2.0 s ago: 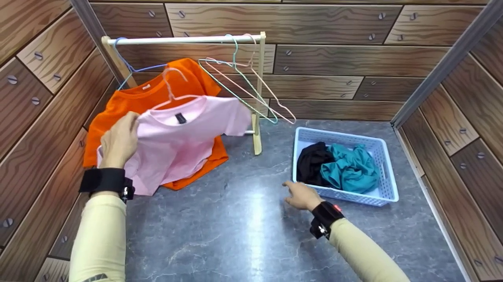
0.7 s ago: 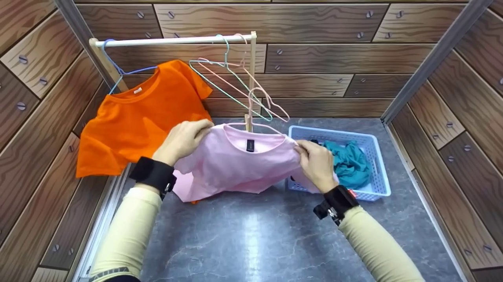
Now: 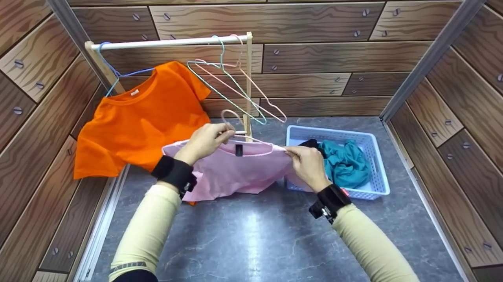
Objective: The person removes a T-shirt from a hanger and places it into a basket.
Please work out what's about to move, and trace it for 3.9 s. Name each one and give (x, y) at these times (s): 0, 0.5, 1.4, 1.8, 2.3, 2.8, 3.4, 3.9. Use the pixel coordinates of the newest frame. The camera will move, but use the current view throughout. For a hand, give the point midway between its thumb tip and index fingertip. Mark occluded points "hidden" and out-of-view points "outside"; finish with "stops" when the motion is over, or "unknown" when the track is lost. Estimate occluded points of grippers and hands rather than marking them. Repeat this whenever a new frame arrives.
pink T-shirt: (236, 168) (237, 169) (241, 171) (238, 173) (231, 189) (228, 197) stops
pink wire hanger: (237, 136) (218, 135) (223, 136) (237, 136) (253, 140) (233, 144) (183, 152) (198, 136)
left hand: (242, 138) (224, 138) (225, 141) (242, 140) (261, 139) (238, 141) (195, 152) (207, 132)
right hand: (291, 153) (302, 156) (302, 158) (281, 160) (248, 182) (262, 184) (280, 186) (282, 191)

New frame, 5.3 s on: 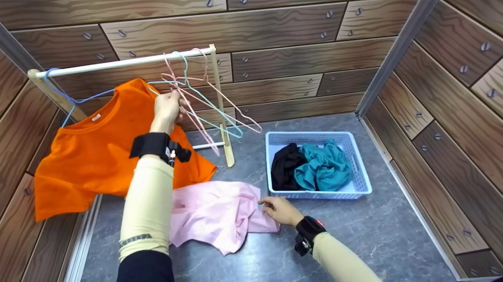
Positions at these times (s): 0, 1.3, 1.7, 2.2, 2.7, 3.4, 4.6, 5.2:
pink T-shirt: (219, 213) (231, 222) (231, 225) (262, 188) (300, 152) (298, 159) (304, 163) (304, 168)
left hand: (190, 100) (208, 187) (204, 188) (200, 187) (200, 186) (198, 193) (209, 184) (169, 161)
right hand: (268, 208) (254, 219) (263, 212) (281, 170) (322, 133) (284, 166) (287, 178) (272, 185)

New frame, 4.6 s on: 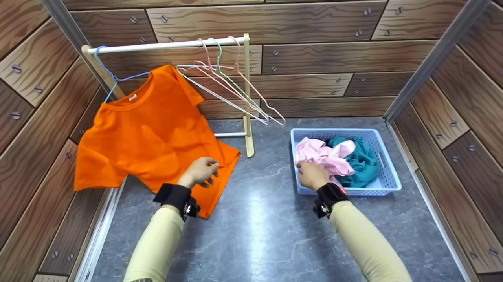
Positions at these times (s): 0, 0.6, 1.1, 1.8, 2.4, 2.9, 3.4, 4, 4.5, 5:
orange T-shirt: (153, 138) (153, 138) (163, 137) (164, 137) (170, 139) (156, 132) (151, 168) (186, 172) (232, 178) (234, 187)
blue wire hanger: (120, 81) (120, 81) (120, 81) (122, 81) (132, 81) (108, 68) (118, 110) (194, 132) (246, 137) (239, 148)
left hand: (229, 168) (194, 141) (121, 115) (118, 126) (133, 117) (109, 108) (110, 140) (171, 144) (221, 144) (243, 151)
right hand: (304, 173) (288, 178) (290, 183) (290, 189) (288, 193) (286, 194) (283, 196) (282, 173) (293, 158) (290, 163)

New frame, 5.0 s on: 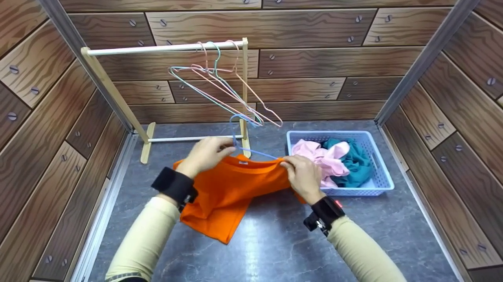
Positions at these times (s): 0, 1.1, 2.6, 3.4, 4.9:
orange T-shirt: (233, 186) (231, 188) (239, 193) (231, 207) (231, 206)
blue wire hanger: (237, 149) (224, 150) (259, 130) (243, 140) (189, 87)
left hand: (242, 151) (226, 154) (268, 134) (251, 143) (199, 79)
right hand: (288, 163) (296, 165) (233, 197) (255, 195) (276, 193)

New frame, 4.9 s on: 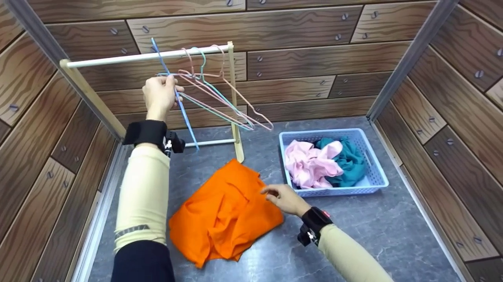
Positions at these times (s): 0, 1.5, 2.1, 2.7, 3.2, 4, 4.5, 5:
orange T-shirt: (226, 213) (240, 215) (241, 219) (246, 220) (256, 202) (320, 153) (322, 161) (325, 161)
blue wire hanger: (176, 94) (185, 100) stops
left hand: (185, 86) (198, 172) (206, 181) (207, 183) (205, 182) (200, 184) (205, 188) (204, 190)
right hand: (270, 197) (279, 208) (265, 215) (270, 211) (274, 185) (338, 141) (325, 165) (318, 163)

